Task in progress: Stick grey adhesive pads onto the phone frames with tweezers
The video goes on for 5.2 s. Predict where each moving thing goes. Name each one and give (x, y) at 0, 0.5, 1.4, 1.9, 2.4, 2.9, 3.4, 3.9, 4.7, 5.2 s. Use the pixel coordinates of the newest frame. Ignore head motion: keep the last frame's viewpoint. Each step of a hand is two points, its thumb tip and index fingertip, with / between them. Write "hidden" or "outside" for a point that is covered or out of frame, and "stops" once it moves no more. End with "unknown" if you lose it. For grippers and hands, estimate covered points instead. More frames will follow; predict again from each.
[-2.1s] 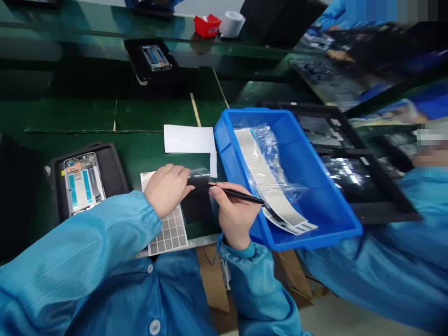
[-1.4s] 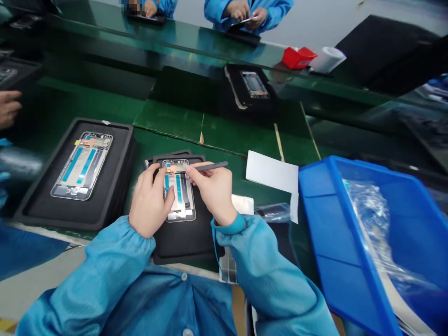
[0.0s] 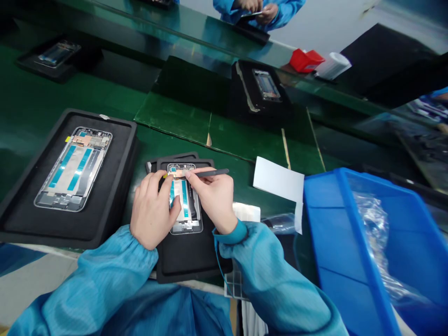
black tweezers: (209, 173) (232, 181) (355, 299) (346, 291) (352, 278) (369, 279) (362, 281) (371, 280) (227, 190) (197, 176)
black tray with phone frame: (186, 216) (186, 216) (65, 173) (65, 174) (76, 170) stops
black tray with phone frame: hidden hidden (199, 208) (199, 208) (199, 208) (199, 208) (199, 208) (199, 208) (189, 205) (186, 205)
left hand: (175, 195)/(173, 176) (177, 197)/(180, 177) (0, 159)/(3, 131) (27, 165)/(14, 144) (263, 259)/(265, 242) (282, 234)/(283, 231) (290, 236)/(285, 233) (289, 234)/(282, 229) (179, 225)/(176, 209) (172, 223)/(174, 206)
right hand: (186, 171)/(188, 173) (207, 177)/(209, 177) (326, 277)/(317, 265) (326, 272)/(314, 262) (324, 260)/(326, 256) (333, 256)/(342, 256) (325, 257)/(336, 256) (335, 257)/(340, 258) (202, 198)/(205, 196) (176, 186)/(181, 186)

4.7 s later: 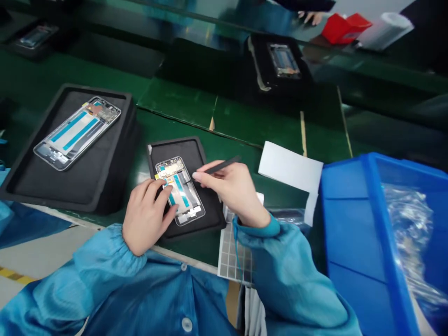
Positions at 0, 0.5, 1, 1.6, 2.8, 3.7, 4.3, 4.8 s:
black tweezers: (218, 167) (191, 156) (193, 158) (194, 159) (289, 261) (290, 263) (269, 263) (229, 229)
small grey adhesive pad: hidden hidden hidden hidden hidden hidden (211, 243) (184, 226)
left hand: (173, 203)/(171, 188) (167, 200)/(170, 186) (165, 194)/(166, 178) (165, 194)/(166, 178) (241, 244)/(245, 228) (242, 244)/(243, 226) (211, 235)/(211, 241) (177, 216)/(179, 213)
right hand: (192, 174)/(197, 175) (170, 164)/(177, 166) (171, 165)/(177, 167) (172, 167)/(177, 168) (262, 247)/(264, 243) (263, 249)/(265, 247) (234, 251)/(241, 248) (200, 223)/(206, 220)

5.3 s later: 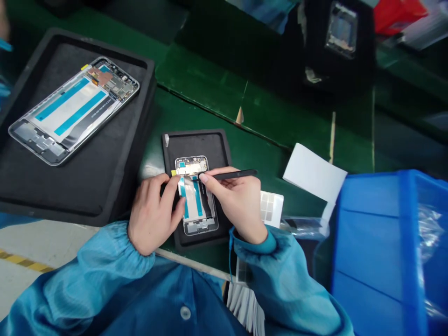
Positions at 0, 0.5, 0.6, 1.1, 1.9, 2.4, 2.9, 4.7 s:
black tweezers: (230, 175) (228, 177) (228, 177) (228, 179) (267, 214) (284, 234) (216, 216) hidden
black tray with phone frame: (199, 187) (199, 188) (199, 188) (199, 188) (199, 188) (201, 190) (153, 163) (100, 116)
black tray with phone frame: (339, 35) (339, 35) (339, 35) (339, 35) (339, 35) (339, 35) (339, 35) (264, 49)
left hand: (180, 197)/(178, 178) (179, 197)/(178, 178) (179, 197)/(179, 177) (179, 198)/(182, 178) (179, 204)/(188, 186) (170, 201)/(169, 180) (120, 161)/(123, 144) (217, 63)/(208, 81)
right hand: (200, 173)/(204, 175) (201, 176)/(204, 177) (200, 176)/(204, 177) (201, 177)/(203, 178) (233, 205)/(234, 202) (250, 219)/(250, 215) (188, 218)/(188, 209) (345, 43)/(314, 59)

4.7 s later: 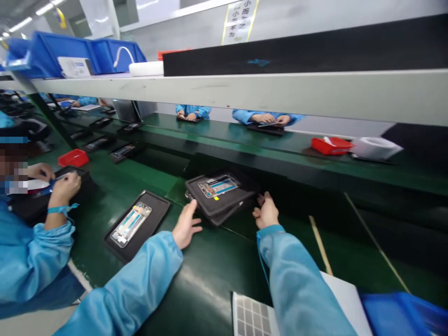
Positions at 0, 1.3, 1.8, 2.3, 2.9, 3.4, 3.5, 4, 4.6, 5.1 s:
black tray with phone frame: (220, 190) (200, 204) (188, 310) (197, 272) stops
stack of black trays with phone frames: (223, 211) (203, 246) outside outside hidden hidden hidden hidden hidden hidden
left hand: (192, 201)/(194, 203) (187, 207)/(185, 203) (167, 278)/(167, 256) (172, 296)/(166, 244) outside outside outside outside outside outside

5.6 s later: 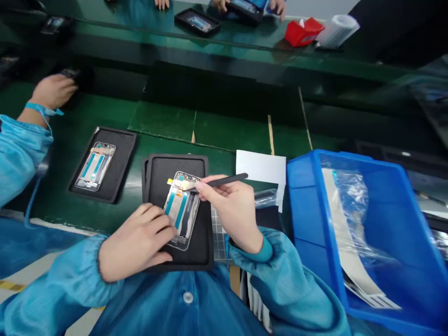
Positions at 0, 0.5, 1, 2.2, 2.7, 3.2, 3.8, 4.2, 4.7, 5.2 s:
black tweezers: (221, 181) (200, 180) (197, 180) (256, 205) (252, 225) (249, 219) (251, 218) (280, 235) (248, 227) (217, 210)
small grey adhesive pad: hidden hidden hidden hidden hidden hidden hidden (238, 220) (197, 220) (179, 208)
left hand: (170, 250)/(173, 234) (168, 219)/(168, 209) (163, 208)/(165, 192) (161, 205)/(168, 190) unknown
right hand: (196, 182)/(199, 183) (176, 182)/(181, 184) (174, 182)/(179, 183) (229, 200)/(235, 197) (234, 221)/(237, 219) (235, 214)/(235, 212) (235, 214)/(236, 212) (254, 224)/(259, 223) (218, 222)/(226, 217) (191, 205)/(198, 204)

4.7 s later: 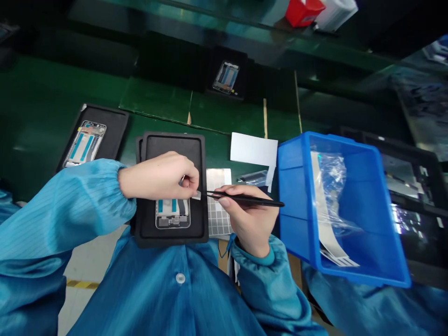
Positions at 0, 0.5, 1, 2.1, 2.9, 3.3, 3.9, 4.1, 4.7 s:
black tweezers: (246, 199) (217, 184) (200, 174) (198, 176) (217, 187) (230, 196) (226, 208) (249, 206) (247, 201)
black tray with phone frame: (172, 189) (172, 189) (172, 189) (172, 189) (172, 189) (172, 189) (140, 176) (88, 138) (116, 135)
small grey adhesive pad: (197, 195) (177, 185) (170, 174) (170, 175) hidden hidden hidden hidden hidden
left hand: (191, 189)/(189, 195) (156, 172)/(161, 168) (153, 185)/(157, 179) (154, 185)/(157, 178) (154, 189)/(170, 179) (154, 195)/(164, 182) (106, 164)/(103, 150) (64, 132)/(57, 125) (205, 181)/(206, 178)
right hand: (217, 195)/(225, 191) (190, 181)/(197, 180) (176, 174)/(181, 173) (176, 175)/(180, 174) (192, 182)/(199, 180) (206, 187)/(213, 186) (207, 201)/(215, 200) (225, 197)/(233, 197) (231, 198)/(233, 195)

